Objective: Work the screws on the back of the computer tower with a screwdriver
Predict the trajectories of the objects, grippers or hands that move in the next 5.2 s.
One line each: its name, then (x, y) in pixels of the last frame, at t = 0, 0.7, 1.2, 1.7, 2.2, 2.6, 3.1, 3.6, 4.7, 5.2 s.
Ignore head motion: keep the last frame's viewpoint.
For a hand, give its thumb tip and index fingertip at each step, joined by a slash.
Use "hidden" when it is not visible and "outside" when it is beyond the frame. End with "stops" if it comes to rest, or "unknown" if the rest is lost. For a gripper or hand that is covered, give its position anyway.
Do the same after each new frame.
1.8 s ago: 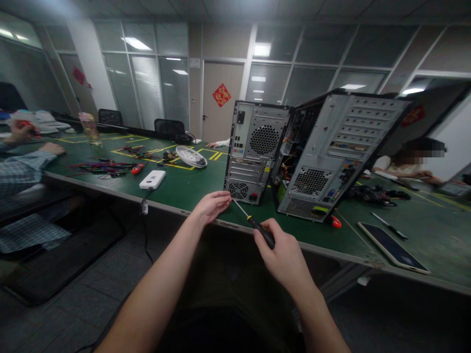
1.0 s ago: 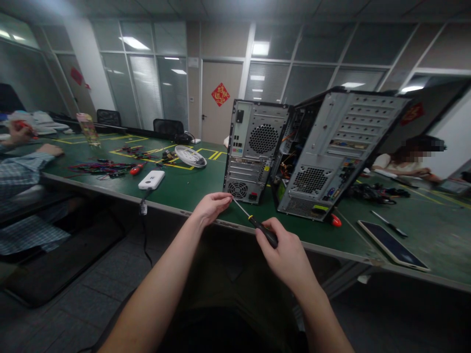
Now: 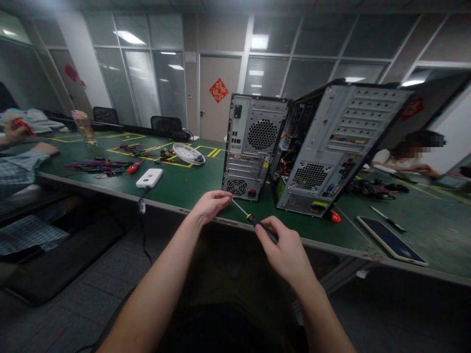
black and yellow screwdriver: (252, 220) (251, 221) (248, 223) (235, 224) (243, 218) (241, 218) (232, 220) (225, 215) stops
left hand: (233, 200)/(230, 195) (233, 200)/(228, 194) (233, 199)/(229, 194) (230, 196)/(225, 192) (228, 193)/(221, 189) (229, 194)/(222, 189) (227, 195)/(222, 189) (226, 189)/(222, 186) stops
right hand: (257, 225)/(259, 233) (255, 223)/(257, 234) (255, 223)/(256, 227) (240, 235)/(235, 224) (248, 230)/(242, 221) (246, 228)/(240, 220) (230, 241)/(225, 223) (220, 233)/(219, 216) stops

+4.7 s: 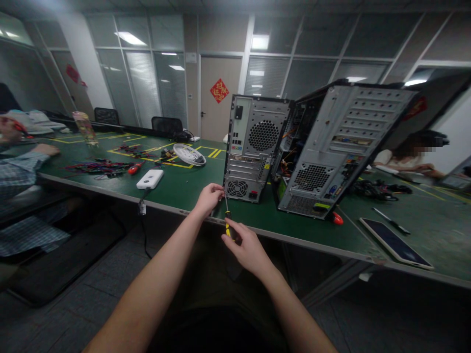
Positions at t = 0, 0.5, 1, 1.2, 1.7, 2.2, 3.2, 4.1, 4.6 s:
black and yellow screwdriver: (228, 219) (227, 218) (226, 217) (227, 217) (228, 215) (230, 215) (257, 208) (274, 208) (259, 215)
left hand: (224, 193)/(223, 189) (223, 193)/(221, 189) (223, 192)/(221, 188) (221, 193)/(220, 189) (219, 194)/(219, 189) (221, 195)/(221, 190) (234, 210)/(235, 205) (230, 205)/(232, 204) (220, 200)/(220, 197)
right hand: (223, 236)/(222, 218) (223, 235)/(221, 218) (222, 235)/(220, 218) (222, 234)/(221, 217) (225, 232)/(223, 216) (228, 232)/(225, 216) (258, 215)/(255, 207) (281, 213)/(275, 207) (267, 221)/(260, 213)

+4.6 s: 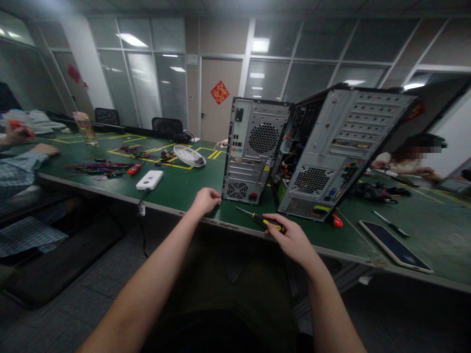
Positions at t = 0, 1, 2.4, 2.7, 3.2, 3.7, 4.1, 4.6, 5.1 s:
black and yellow screwdriver: (259, 218) (261, 217) (262, 218) (261, 218) (260, 218) (248, 223) (237, 217) (232, 215) (230, 214)
left hand: (220, 202)/(220, 200) (225, 198)/(225, 196) (227, 196)/(229, 196) (226, 195)/(229, 195) (226, 195)/(224, 194) (224, 196)/(222, 194) (222, 196)/(221, 194) stops
right hand: (267, 224)/(261, 217) (270, 224)/(262, 217) (270, 225)/(263, 217) (270, 226)/(262, 217) (268, 226)/(261, 218) (251, 235)/(245, 225) (238, 227)/(235, 218) (232, 224)/(228, 216) (230, 222)/(226, 216)

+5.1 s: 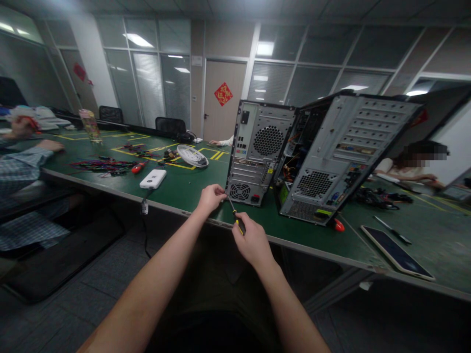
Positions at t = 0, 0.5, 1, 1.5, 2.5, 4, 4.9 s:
black and yellow screwdriver: (236, 215) (234, 214) (238, 216) (232, 227) (219, 229) (226, 215) (222, 217)
left hand: (225, 197)/(224, 195) (224, 197)/(224, 195) (232, 201)/(227, 198) (237, 206)/(227, 199) (235, 203)/(228, 204) (228, 176)/(230, 180) (224, 179)/(228, 183)
right hand: (236, 223)/(233, 217) (233, 221)/(230, 215) (236, 219)/(231, 216) (230, 236)/(227, 221) (216, 238)/(214, 223) (225, 234)/(219, 222) (221, 237)/(216, 227)

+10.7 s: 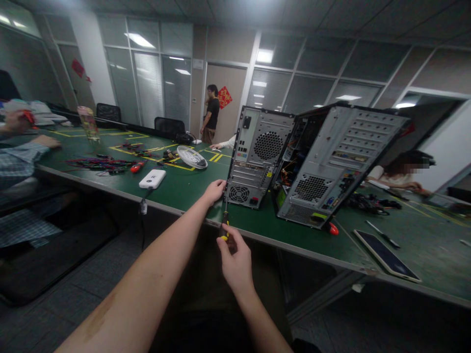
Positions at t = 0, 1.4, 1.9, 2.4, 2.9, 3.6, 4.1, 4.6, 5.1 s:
black and yellow screwdriver: (226, 218) (226, 219) (226, 218) (227, 218) (227, 218) (228, 218) (226, 218) (229, 217) (235, 219)
right hand: (220, 237)/(221, 226) (220, 238)/(221, 227) (223, 237)/(225, 225) (225, 238)/(223, 228) (226, 237)/(226, 230) (228, 237)/(221, 228) (226, 238)/(219, 229) (228, 236)/(224, 228) (236, 237)/(232, 229)

